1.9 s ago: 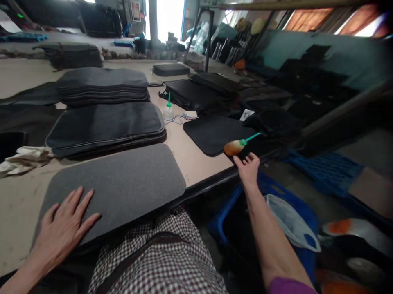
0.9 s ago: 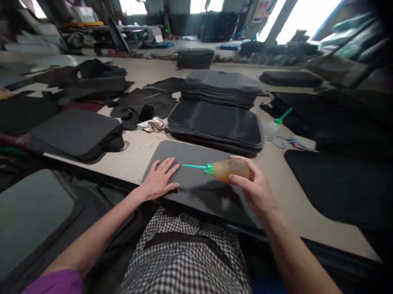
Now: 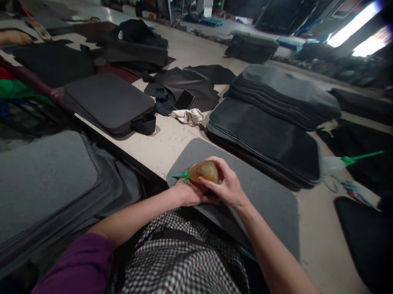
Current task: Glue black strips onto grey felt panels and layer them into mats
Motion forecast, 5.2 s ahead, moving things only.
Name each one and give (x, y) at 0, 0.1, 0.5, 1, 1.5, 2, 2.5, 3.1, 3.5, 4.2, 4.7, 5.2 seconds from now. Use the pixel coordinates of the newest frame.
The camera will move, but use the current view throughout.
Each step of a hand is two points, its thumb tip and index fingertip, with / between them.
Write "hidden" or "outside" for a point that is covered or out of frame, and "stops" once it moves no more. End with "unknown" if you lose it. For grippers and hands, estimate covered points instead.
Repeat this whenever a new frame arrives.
amber glue bottle with green nozzle: (203, 172) (205, 169) (214, 155) (224, 147) (246, 157) (313, 196) outside (209, 201) (238, 219) outside outside (392, 272)
left hand: (218, 204)/(217, 176) (218, 204)/(218, 178) (219, 202)/(221, 179) (220, 202)/(219, 175) (219, 202)/(219, 177) (216, 199)/(219, 177) (215, 189)/(219, 173) (177, 175)/(176, 173) (177, 176)/(176, 173) (175, 173)/(173, 167) (217, 191)/(218, 178) (238, 205)/(237, 193)
right hand: (200, 178)/(206, 161) (201, 175)/(207, 158) (209, 158)/(220, 146) (218, 148)/(232, 141) (242, 158)/(254, 152) (305, 193)/(325, 191) outside (200, 203)/(214, 191) (230, 221)/(242, 209) outside outside (389, 268)/outside

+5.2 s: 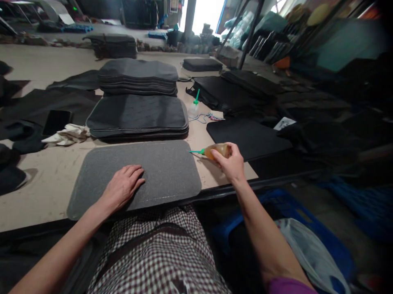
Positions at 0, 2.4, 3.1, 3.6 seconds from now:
amber glue bottle with green nozzle: (217, 151) (266, 160) (271, 159) (271, 159)
left hand: (144, 180)/(145, 172) (109, 171)/(110, 166) (132, 174)/(134, 168) (135, 183)/(137, 177)
right hand: (213, 151)/(222, 146) (255, 158)/(275, 158) (229, 154)/(234, 147) (230, 155)/(228, 157)

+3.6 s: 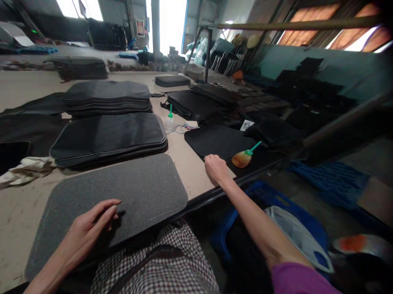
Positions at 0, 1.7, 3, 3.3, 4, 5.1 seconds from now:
black fabric strip: hidden outside (161, 217) (162, 210) (160, 214) (155, 190)
left hand: (114, 212)/(117, 204) outside (159, 205)/(154, 208) (150, 190)/(147, 197) (142, 177)/(140, 181) (145, 162)/(148, 163)
right hand: (208, 161)/(207, 163) (150, 195)/(151, 188) (154, 212)/(155, 186) (158, 214)/(160, 186) (170, 219)/(170, 218) (162, 209)/(161, 209)

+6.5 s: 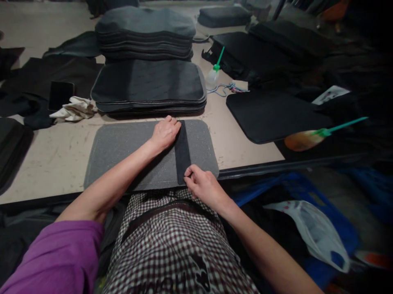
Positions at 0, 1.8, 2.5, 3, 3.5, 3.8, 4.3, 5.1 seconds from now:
black fabric strip: (38, 115) (38, 115) (30, 118) (20, 121) (115, 193) (117, 212) (119, 191) (125, 158)
left hand: (177, 128)/(177, 130) (137, 113)/(143, 108) unknown

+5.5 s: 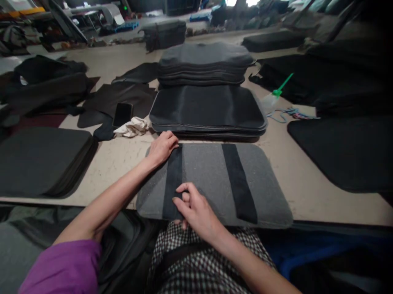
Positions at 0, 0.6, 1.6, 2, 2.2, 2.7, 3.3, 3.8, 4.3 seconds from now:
black fabric strip: (174, 181) (169, 185) (181, 195) stops
black lining sheet with printed lettering: (345, 154) (345, 154) (345, 154) (345, 154) (345, 154) (361, 145) (368, 144) (386, 144) (336, 162)
left hand: (178, 145)/(177, 145) (180, 157)/(175, 154) (177, 152)/(177, 150) (177, 146)/(173, 145) (182, 145)/(178, 142) (219, 165)/(223, 155) (241, 180)/(237, 165) (299, 183)/(280, 167) outside/(351, 171)
right hand: (176, 199)/(178, 195) (169, 209)/(172, 207) (173, 257)/(176, 240) (317, 189)/(317, 178) (345, 183)/(347, 172) (358, 172)/(361, 167) (368, 167)/(368, 164) outside (321, 187)/(334, 195)

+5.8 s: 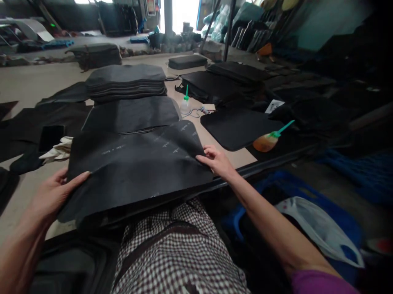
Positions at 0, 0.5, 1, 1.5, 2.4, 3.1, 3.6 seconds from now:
black lining sheet with printed lettering: (138, 170) (139, 181) (141, 181) (140, 178) (141, 181) (174, 174) hidden
left hand: (92, 172)/(87, 170) (97, 188)/(83, 183) (98, 190)/(86, 184) (90, 191)/(82, 183) (81, 191)/(68, 180) (94, 183)/(80, 168) (149, 187)/(149, 174)
right hand: (198, 156)/(204, 159) (190, 165)/(198, 166) (191, 164)/(198, 167) (190, 164)/(198, 167) (196, 159)/(200, 164) (258, 160)/(259, 166) unknown

